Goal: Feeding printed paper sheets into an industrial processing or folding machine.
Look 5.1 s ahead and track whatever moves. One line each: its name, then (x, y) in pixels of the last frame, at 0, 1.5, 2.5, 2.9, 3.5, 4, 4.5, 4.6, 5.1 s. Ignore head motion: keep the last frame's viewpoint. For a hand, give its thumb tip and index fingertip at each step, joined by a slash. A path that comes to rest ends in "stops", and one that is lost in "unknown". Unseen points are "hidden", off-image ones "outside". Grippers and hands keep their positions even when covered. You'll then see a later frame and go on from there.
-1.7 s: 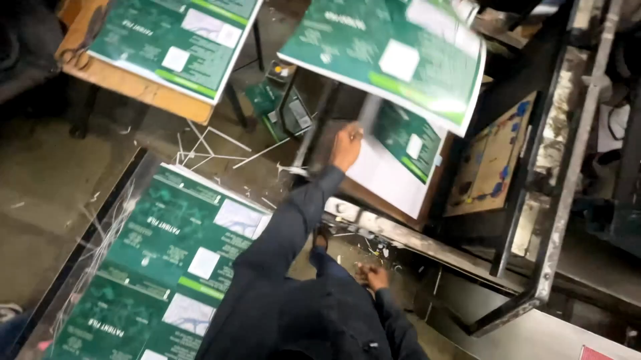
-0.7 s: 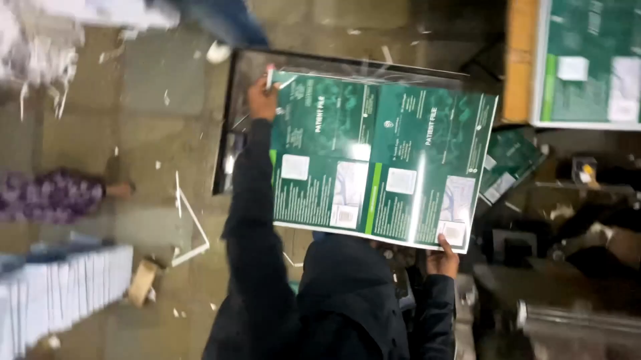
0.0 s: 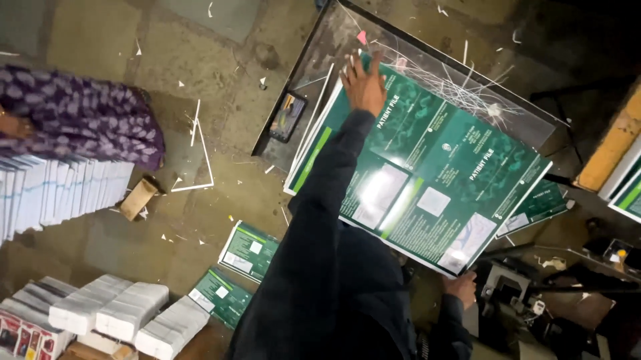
green printed sheet: (421, 170) (416, 146) hidden hidden hidden hidden hidden hidden hidden
green printed sheet: hidden (578, 258) (418, 157) (422, 142) (422, 142) (422, 142) hidden hidden hidden
green printed sheet: outside outside hidden hidden outside (620, 292) (477, 179) (456, 171) (476, 174)
left hand: (381, 77)/(377, 52) (536, 146)/(532, 141) (368, 49)/(365, 26) (456, 190)/(464, 183) outside (587, 187)/(576, 185) (373, 28)/(369, 30) (355, 40)/(352, 40) (385, 46)/(373, 23)
right hand: (441, 274)/(469, 276) (464, 295)/(461, 289) (443, 256)/(461, 261) (419, 257)/(437, 260) (373, 295)/(370, 295) (440, 288)/(440, 284) (456, 259)/(456, 255) (451, 262)/(458, 263) (446, 257)/(464, 257)

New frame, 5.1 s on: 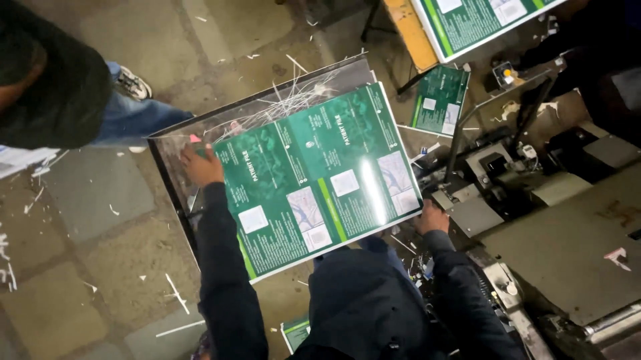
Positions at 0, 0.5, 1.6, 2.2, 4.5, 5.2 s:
green printed sheet: (316, 180) (352, 191) (352, 191) hidden hidden hidden
green printed sheet: hidden hidden (435, 127) (301, 183) (254, 258) hidden
green printed sheet: (486, 18) (486, 18) (486, 18) hidden (336, 150) (308, 177)
left hand: (208, 147)/(185, 144) (406, 180)/(406, 175) (380, 92)/(378, 87) (195, 163)/(180, 165) (210, 139)/(202, 136) (211, 170)/(205, 166)
right hand: (413, 215)/(425, 201) (400, 249)/(406, 245) (458, 222)/(449, 216) (410, 220)/(428, 200) unknown

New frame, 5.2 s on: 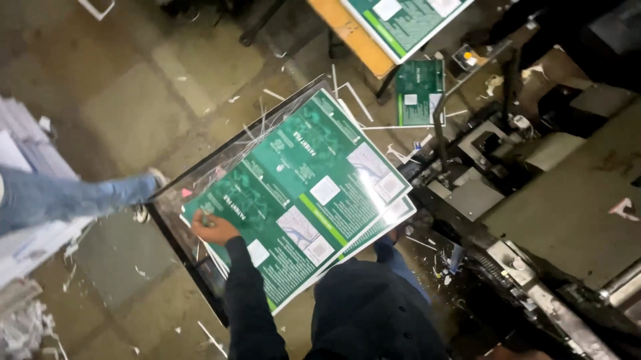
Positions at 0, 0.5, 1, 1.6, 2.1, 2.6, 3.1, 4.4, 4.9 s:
green printed sheet: (298, 198) (343, 188) (343, 188) (343, 188) hidden hidden hidden hidden hidden
green printed sheet: hidden hidden outside (446, 124) (283, 206) (299, 204) (290, 203) hidden hidden
green printed sheet: (406, 20) (406, 20) (406, 20) (406, 20) (406, 20) hidden hidden (363, 161) (311, 203)
left hand: (208, 214)/(201, 212) (432, 181)/(433, 177) (620, 214)/(616, 205) (365, 111)/(363, 110) (172, 202)/(166, 202) (193, 202)/(189, 196) (247, 168)/(242, 168) unknown

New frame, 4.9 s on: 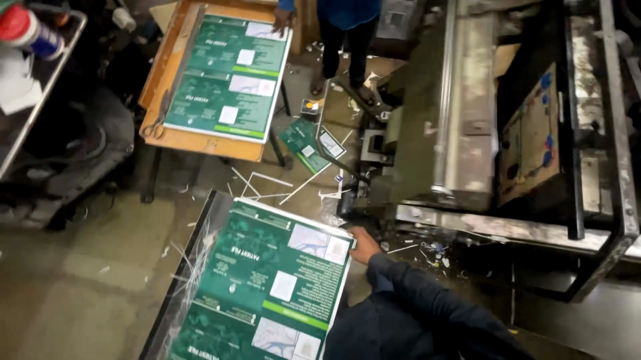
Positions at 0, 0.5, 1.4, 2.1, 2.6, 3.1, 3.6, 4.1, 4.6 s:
green printed sheet: (265, 295) (249, 298) (268, 243) hidden hidden hidden hidden hidden hidden
green printed sheet: hidden hidden (456, 98) (283, 211) (255, 308) (248, 309) (255, 273) stops
green printed sheet: (230, 75) (230, 75) (230, 75) (230, 75) hidden hidden hidden (449, 137) (320, 168)
right hand: (348, 248)/(347, 232) (342, 249)/(338, 230) (414, 273)/(413, 271) (378, 207)/(368, 205) (341, 238)/(341, 218) (342, 252)/(333, 227) (380, 266)/(386, 256) (416, 275)/(416, 275) (383, 227)/(383, 236)

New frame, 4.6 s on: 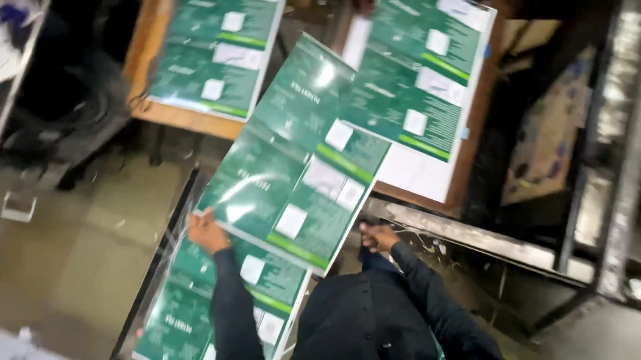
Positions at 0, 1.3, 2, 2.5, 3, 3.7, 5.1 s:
green printed sheet: (295, 160) (161, 326) (251, 235) (251, 235) hidden hidden hidden
green printed sheet: (421, 75) hidden (512, 70) (328, 123) (204, 270) (214, 283) (231, 234)
green printed sheet: (212, 50) (212, 50) (212, 50) (212, 50) (212, 50) hidden (337, 132)
left hand: (209, 210)/(207, 213) (145, 315)/(140, 316) (444, 133)/(439, 118) (263, 157)/(261, 156) (105, 344)/(98, 345) (136, 340)/(134, 343) (283, 144)/(278, 141)
right hand: (362, 226)/(363, 233) (326, 246)/(332, 227) (414, 264)/(414, 267) (374, 240)/(374, 236) (322, 219)/(322, 214) (325, 228)/(320, 218) (383, 239)/(385, 236)

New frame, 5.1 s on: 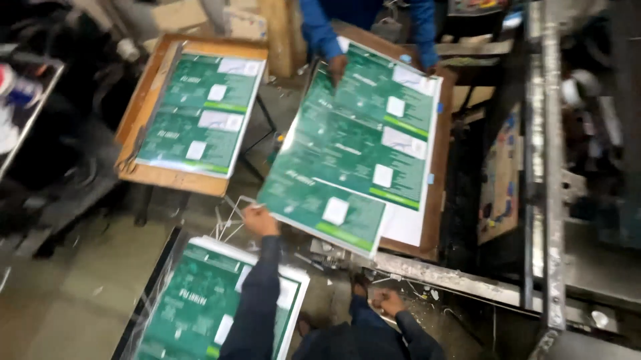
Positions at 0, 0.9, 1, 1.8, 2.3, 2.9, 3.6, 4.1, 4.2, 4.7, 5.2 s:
green printed sheet: (316, 190) outside outside (206, 312) (206, 312) (206, 312) hidden hidden hidden hidden hidden
green printed sheet: (376, 125) hidden hidden hidden (409, 155) (240, 259) (206, 348) (198, 355) (201, 330) stops
green printed sheet: (200, 110) (200, 110) (200, 110) (200, 110) (200, 110) (200, 110) (200, 110) (200, 110) (200, 110) (200, 110) (343, 200)
left hand: (261, 206)/(256, 204) outside outside (283, 255)/(282, 244) (374, 171)/(364, 169) (134, 306)/(126, 305) outside outside (151, 350)/(139, 356) (398, 213)/(405, 213) (300, 187)/(287, 188)
right hand: (368, 298)/(371, 294) (304, 291)/(293, 269) (305, 306)/(291, 271) (350, 314)/(355, 302) (386, 307)/(389, 310) (332, 247)/(328, 247) (307, 284)/(293, 261) (305, 293)/(304, 272) (316, 295)/(322, 284) (383, 315)/(387, 311) (379, 306)/(382, 299)

